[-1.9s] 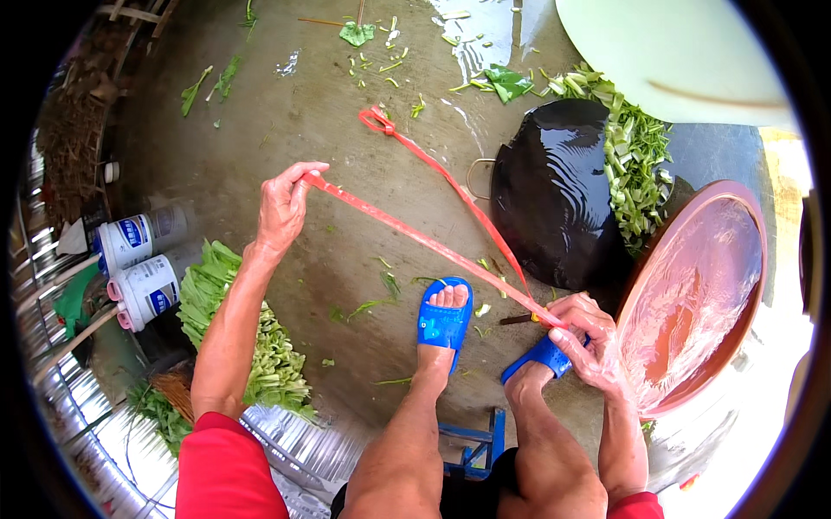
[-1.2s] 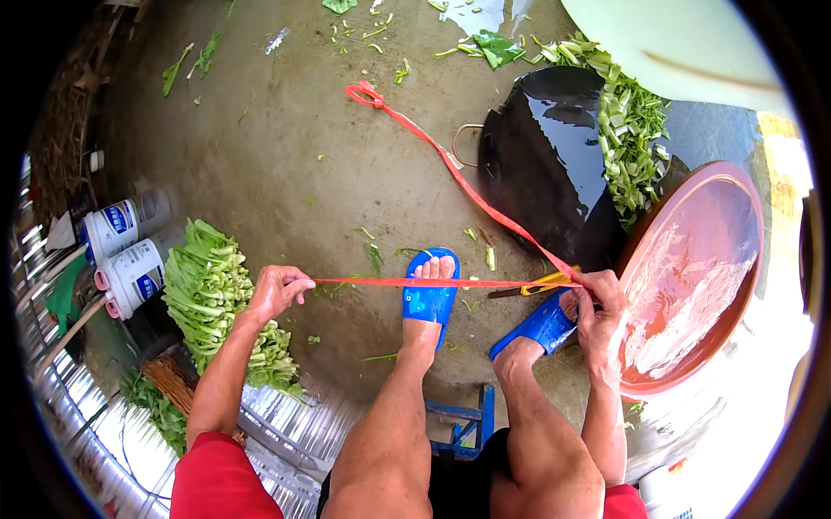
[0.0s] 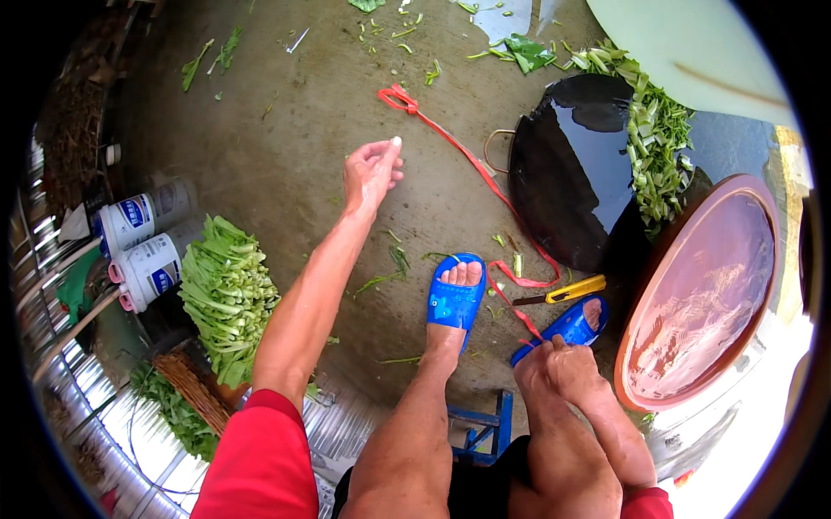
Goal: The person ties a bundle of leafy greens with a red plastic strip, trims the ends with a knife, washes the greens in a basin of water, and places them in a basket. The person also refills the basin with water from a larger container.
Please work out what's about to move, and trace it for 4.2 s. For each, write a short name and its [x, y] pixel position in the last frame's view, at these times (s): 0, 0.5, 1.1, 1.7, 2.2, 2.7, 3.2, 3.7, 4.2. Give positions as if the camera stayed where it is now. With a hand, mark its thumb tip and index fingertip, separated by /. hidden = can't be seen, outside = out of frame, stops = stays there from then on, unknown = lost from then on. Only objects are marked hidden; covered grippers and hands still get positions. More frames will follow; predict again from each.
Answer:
red plastic strip: [526, 231] [484, 165] [490, 201] [508, 209] [504, 226] [485, 488] outside outside outside
left hand: [400, 144]/[393, 148] [450, 140]/[454, 140] [478, 188]/[485, 180] [488, 212]/[497, 199] [485, 230]/[494, 210] [479, 490]/[537, 441] outside outside outside/[168, 501]
right hand: [545, 364]/[546, 357] [507, 187]/[506, 156] [504, 195]/[503, 193] [522, 201]/[522, 208] [529, 222]/[522, 202] [588, 487]/outside unknown

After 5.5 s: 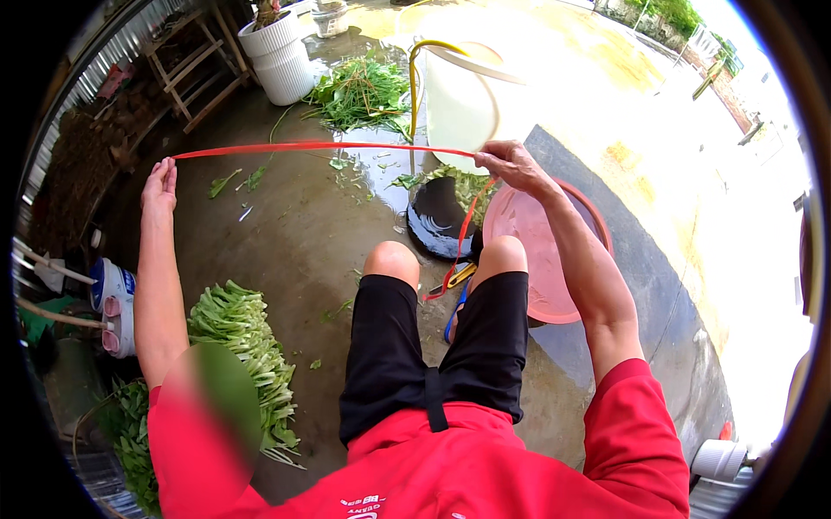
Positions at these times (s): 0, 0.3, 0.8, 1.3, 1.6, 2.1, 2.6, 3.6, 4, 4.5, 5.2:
red plastic strip: [441, 151] [431, 187] [363, 187] [423, 231] [389, 232] [348, 204] [358, 206] [355, 196] stops
broken black round cutting board: [441, 218] [441, 218] [441, 218] [447, 225] [421, 227] [420, 219] stops
left hand: [174, 164]/[171, 165] [358, 193]/[352, 144] [340, 182]/[340, 190] [412, 240]/[414, 236] [382, 244]/[384, 241] [321, 195]/[323, 196] [338, 205]/[343, 187] [450, 294]/[456, 276] [440, 256]/[434, 231] [363, 312]/[361, 299] [264, 377]/[255, 331]
right hand: [478, 158]/[482, 167] [430, 165]/[435, 175] [470, 201]/[474, 210] [474, 231]/[478, 233] [447, 227]/[450, 229] [454, 231]/[458, 233] [465, 259]/[468, 258] [591, 256]/[581, 255] [472, 237]/[469, 236] [541, 290]/[538, 297] [515, 310]/[516, 316]

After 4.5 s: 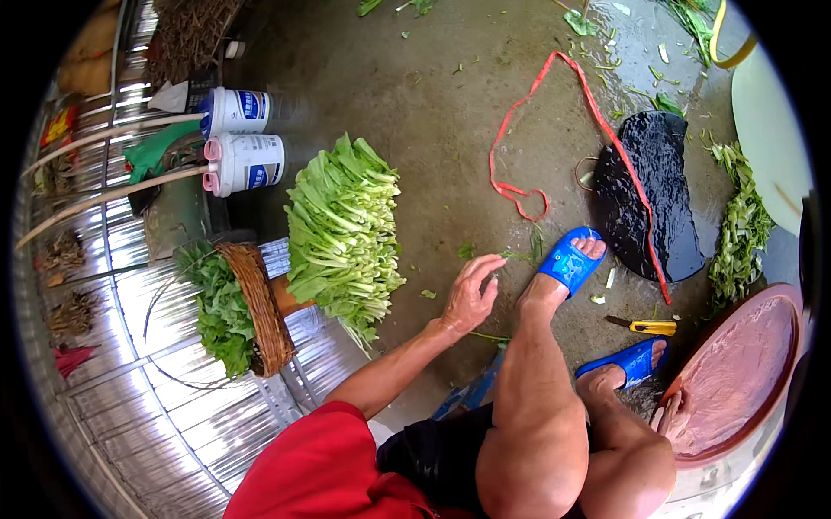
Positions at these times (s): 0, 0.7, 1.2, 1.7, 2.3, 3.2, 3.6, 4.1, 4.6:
bunch of leafy greens: hidden hidden [339, 228] [297, 246] [336, 267] [317, 241] hidden [702, 342] [710, 336]
left hand: [492, 279]/[501, 261] [346, 256]/[352, 203] [339, 240]/[345, 224] [309, 253]/[313, 239] [354, 277]/[358, 260] [303, 231]/[284, 178] unknown
right hand: [667, 393]/[660, 390] [626, 411]/[624, 408] [621, 418]/[621, 414] [620, 421]/[621, 416] [625, 435]/[627, 430] [745, 433]/[758, 416] unknown

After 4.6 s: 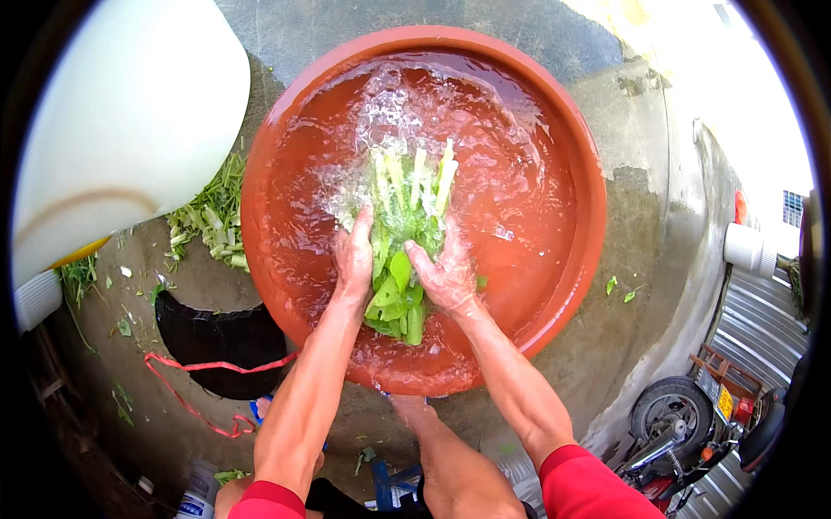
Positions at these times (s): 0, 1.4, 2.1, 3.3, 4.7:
bunch of leafy greens: [405, 240] [416, 241] [411, 250] [406, 250] [423, 206]
left hand: [365, 198]/[376, 194] [401, 211]/[397, 184] [368, 179]/[394, 180] [409, 213]/[408, 198] [421, 262]/[440, 256]
right hand: [405, 242]/[430, 201] [455, 181]/[458, 169] [420, 213]/[426, 187] [415, 214]/[428, 191] [474, 275]/[468, 237]

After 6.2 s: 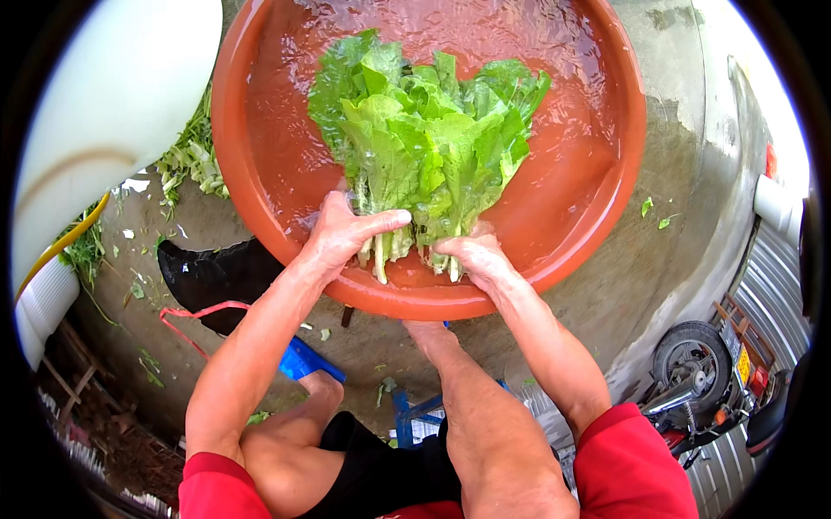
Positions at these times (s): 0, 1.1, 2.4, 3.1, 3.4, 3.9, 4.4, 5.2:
bunch of leafy greens: [422, 149] [428, 157] [608, 185] [212, 423] [253, 346] [251, 316] [260, 315] [260, 315]
left hand: [408, 218]/[399, 190] [426, 189]/[449, 212] [235, 400]/[153, 374] [210, 421]/[169, 394] [253, 342]/[223, 330] [264, 310]/[220, 314] [278, 319]/[211, 322] [353, 453]/[316, 454]
right hand: [431, 249]/[434, 222] [395, 248]/[411, 208] [730, 205]/[726, 196] [174, 387]/[165, 390] [230, 317]/[218, 322] [232, 275]/[189, 280] [253, 263]/[219, 252] [407, 375]/[394, 354]

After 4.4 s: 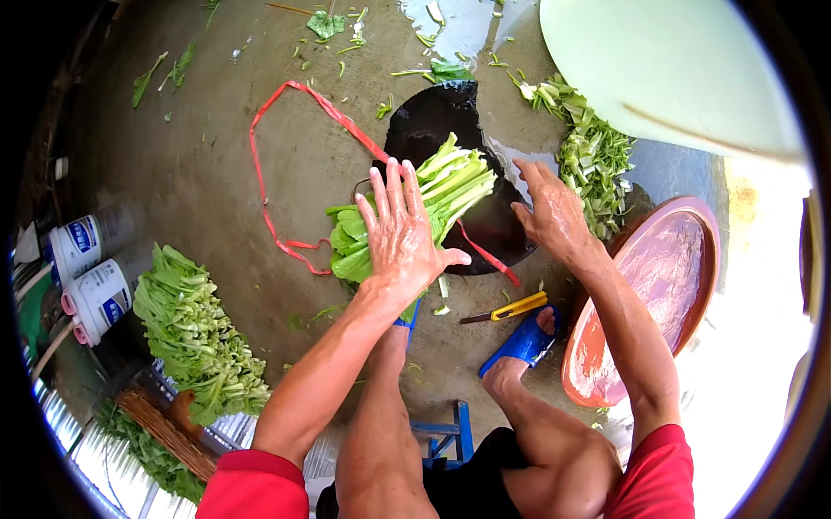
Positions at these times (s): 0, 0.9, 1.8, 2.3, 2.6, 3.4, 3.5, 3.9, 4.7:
bunch of leafy greens: hidden hidden hidden hidden hidden [209, 366] [201, 371] [182, 398] [125, 441]
left hand: [460, 253]/[402, 165] [234, 395]/[196, 362] [229, 389]/[209, 355] [226, 382]/[219, 366] [237, 385]/[217, 355] [221, 384]/[215, 367] [218, 386]/[214, 372] [203, 402]/[182, 386] [100, 468]/[41, 354]
right hand: [519, 208]/[518, 167] [607, 384]/[621, 368] [591, 463]/[608, 467] [594, 455]/[605, 453] [595, 448]/[602, 443] [589, 443]/[596, 437] [595, 441]/[601, 436] [612, 424]/[616, 417] outside/[717, 484]

